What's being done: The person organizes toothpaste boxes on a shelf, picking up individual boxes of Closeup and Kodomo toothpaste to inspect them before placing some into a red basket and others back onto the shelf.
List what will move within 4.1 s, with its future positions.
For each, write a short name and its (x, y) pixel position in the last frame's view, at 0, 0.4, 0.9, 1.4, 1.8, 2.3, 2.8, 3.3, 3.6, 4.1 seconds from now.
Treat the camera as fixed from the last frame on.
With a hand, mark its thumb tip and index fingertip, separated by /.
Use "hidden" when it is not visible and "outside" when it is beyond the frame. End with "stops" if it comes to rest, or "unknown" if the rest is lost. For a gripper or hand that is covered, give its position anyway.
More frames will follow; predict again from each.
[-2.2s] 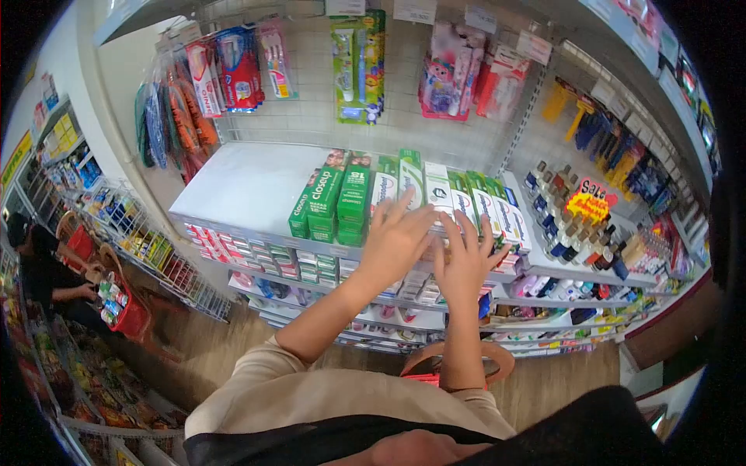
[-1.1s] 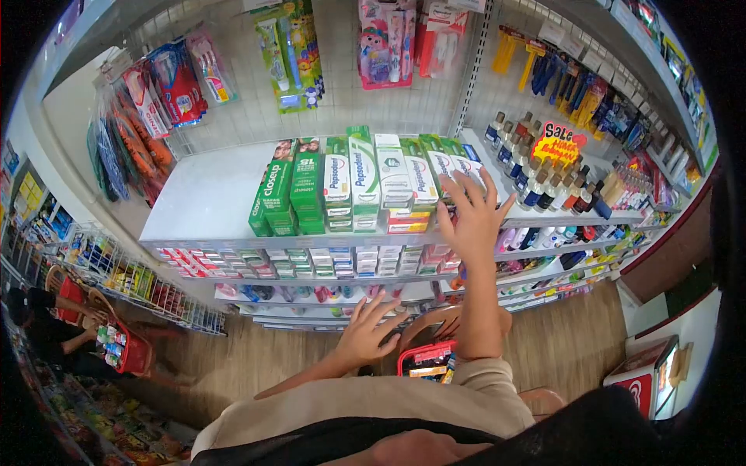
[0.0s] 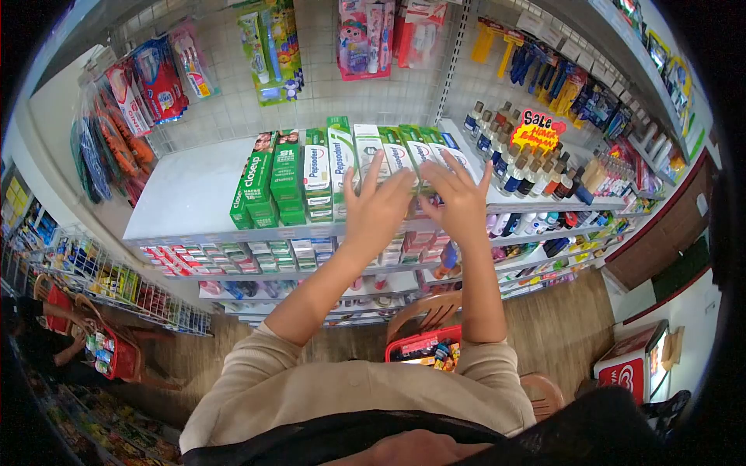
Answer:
left hand: (406, 196)/(411, 174) (424, 198)/(436, 170) (422, 189)/(434, 172) (401, 207)/(400, 168) (269, 185)/(245, 162) (262, 194)/(230, 176) (249, 193)/(217, 178) (244, 212)/(218, 191) (266, 193)/(248, 160) (267, 188)/(257, 167)
right hand: (426, 193)/(424, 167) (442, 192)/(446, 166) (444, 195)/(446, 170) (440, 202)/(450, 172) (428, 233)/(443, 209) (430, 246)/(444, 225) (425, 267)/(435, 250) (417, 292)/(426, 275) (383, 330)/(389, 316) (385, 341)/(390, 328)

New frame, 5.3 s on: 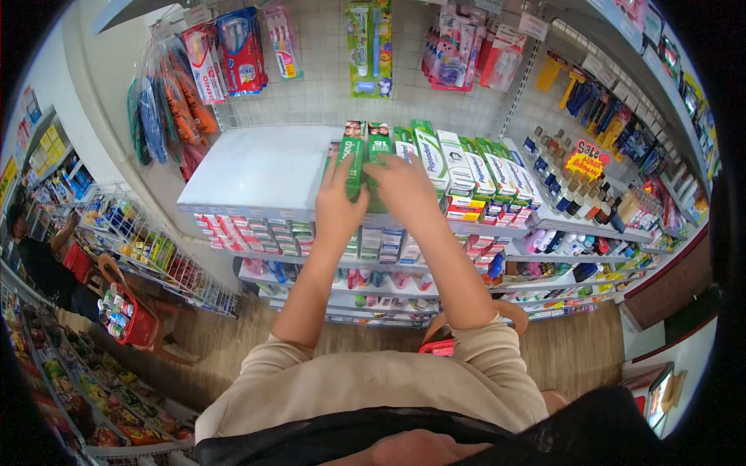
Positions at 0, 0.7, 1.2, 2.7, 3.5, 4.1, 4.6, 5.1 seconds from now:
left hand: (362, 183)/(350, 153) (363, 180)/(351, 154) (363, 180)/(352, 155) (343, 202)/(318, 168) (335, 203)/(328, 175) (339, 202)/(332, 175) (359, 367)/(359, 359) (383, 433)/(378, 426)
right hand: (378, 179)/(370, 167) (374, 181)/(372, 161) (376, 181)/(372, 159) (405, 313)/(405, 298) (423, 384)/(426, 380) (424, 421)/(433, 415) (447, 396)/(450, 394) (501, 402)/(509, 401)

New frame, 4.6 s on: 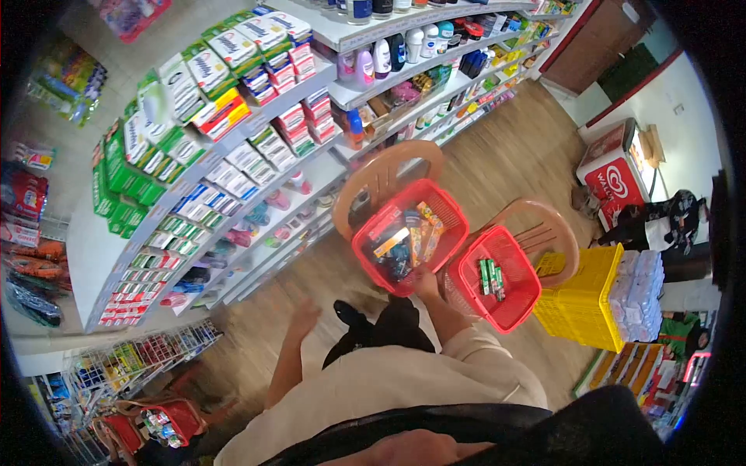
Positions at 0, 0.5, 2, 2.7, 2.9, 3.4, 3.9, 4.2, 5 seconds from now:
small green Closeup toothpaste box: (493, 277) (493, 277) (485, 251) (307, 322) (234, 347) (179, 372) (167, 364) (145, 346) (81, 256)
small green Closeup toothpaste box: (484, 277) (484, 277) (482, 266) (292, 335) (228, 356) (193, 370) (182, 361) (163, 350) (106, 275)
left hand: (314, 304)/(310, 295) (390, 338)/(382, 333) (446, 280)/(437, 275) (275, 322)/(277, 312) (206, 352)/(206, 336) (168, 370)/(166, 346) (157, 360)/(159, 339) (139, 350)/(138, 328) (85, 262)/(86, 246)
right hand: (413, 270)/(415, 266) (472, 241)/(480, 235) (478, 260)/(488, 250) (333, 348)/(282, 313) (260, 355)/(229, 335) (210, 389)/(183, 368) (194, 380)/(171, 366) (172, 350)/(151, 334) (115, 281)/(98, 291)

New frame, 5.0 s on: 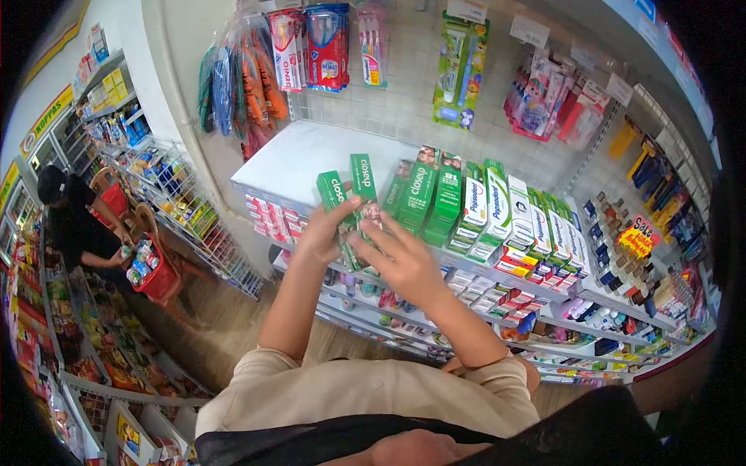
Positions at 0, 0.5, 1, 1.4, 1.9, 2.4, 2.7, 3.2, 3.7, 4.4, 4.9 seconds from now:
small green Closeup toothpaste box: (365, 192) (338, 179) (345, 204) (344, 206) (375, 197) (391, 190) (393, 187) (395, 182) stops
small green Closeup toothpaste box: (342, 217) (294, 203) (300, 249) (316, 261) (333, 248) (346, 209) (365, 198) (368, 193) (355, 195) (330, 221) (318, 208)
left hand: (352, 193)/(355, 181) (301, 179)/(302, 166) (327, 240)/(306, 222) (346, 260)/(326, 239) (352, 243)/(347, 234) (357, 181)/(364, 183) (378, 179)/(383, 178) (383, 174)/(385, 174) (366, 173)/(369, 173) (283, 206)/(304, 192) (279, 223)/(272, 201)
right hand: (374, 250)/(360, 236) (389, 208)/(386, 197) (337, 250)/(327, 232) (339, 259)/(339, 238) (356, 239)/(373, 224) (377, 222)/(392, 208) (379, 218)/(394, 204) (382, 212)/(395, 197) (384, 210)/(397, 197) (354, 236)/(369, 215) (367, 236)/(386, 212)

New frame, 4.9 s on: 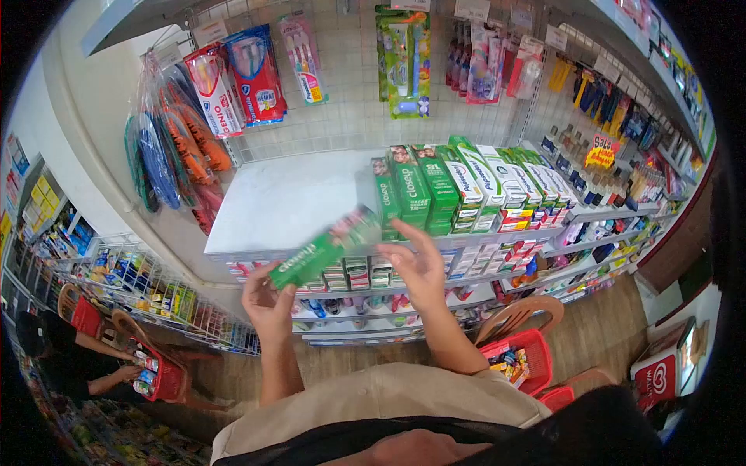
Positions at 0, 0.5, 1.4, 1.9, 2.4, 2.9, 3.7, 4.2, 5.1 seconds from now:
small green Closeup toothpaste box: (325, 249) (363, 190) (383, 183) stops
left hand: (292, 281)/(273, 261) (371, 221)/(347, 213) (397, 211)/(376, 196) (397, 209)/(379, 193) (396, 210)/(377, 193) (403, 222)/(368, 180) (405, 231)/(381, 179) stops
right hand: (389, 256)/(398, 226) (419, 274)/(418, 253) (445, 274)/(441, 261) (450, 273)/(446, 262) (448, 279)/(446, 268) unknown

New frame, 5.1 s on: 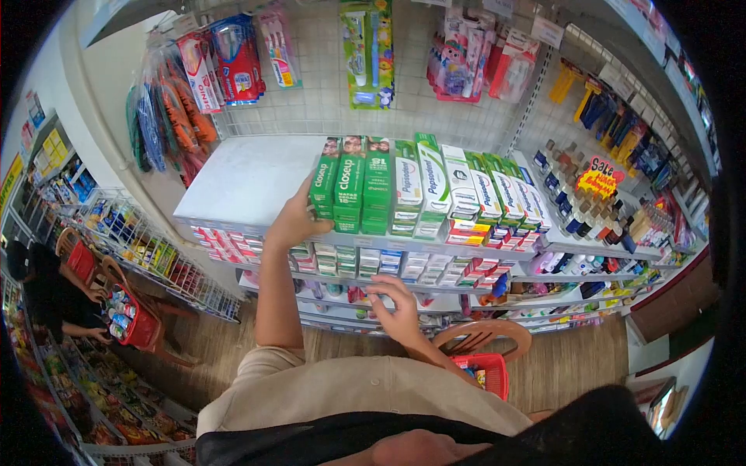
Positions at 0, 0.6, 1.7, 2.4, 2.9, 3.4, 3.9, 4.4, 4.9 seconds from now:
left hand: (333, 222)/(321, 168) (323, 201)/(311, 153) (336, 207)/(308, 155) (312, 194)/(276, 157) (296, 145)/(306, 141) (278, 193)/(278, 178) (358, 278)/(358, 273) (358, 286)/(356, 281) (362, 297)/(359, 290)
right hand: (373, 294)/(371, 286) (374, 296)/(373, 288) (391, 263)/(391, 251) (389, 269)/(389, 258) (375, 284)/(375, 274) (394, 291)/(394, 281) (461, 232)/(465, 214) (456, 220)/(463, 197) (447, 220)/(443, 192)

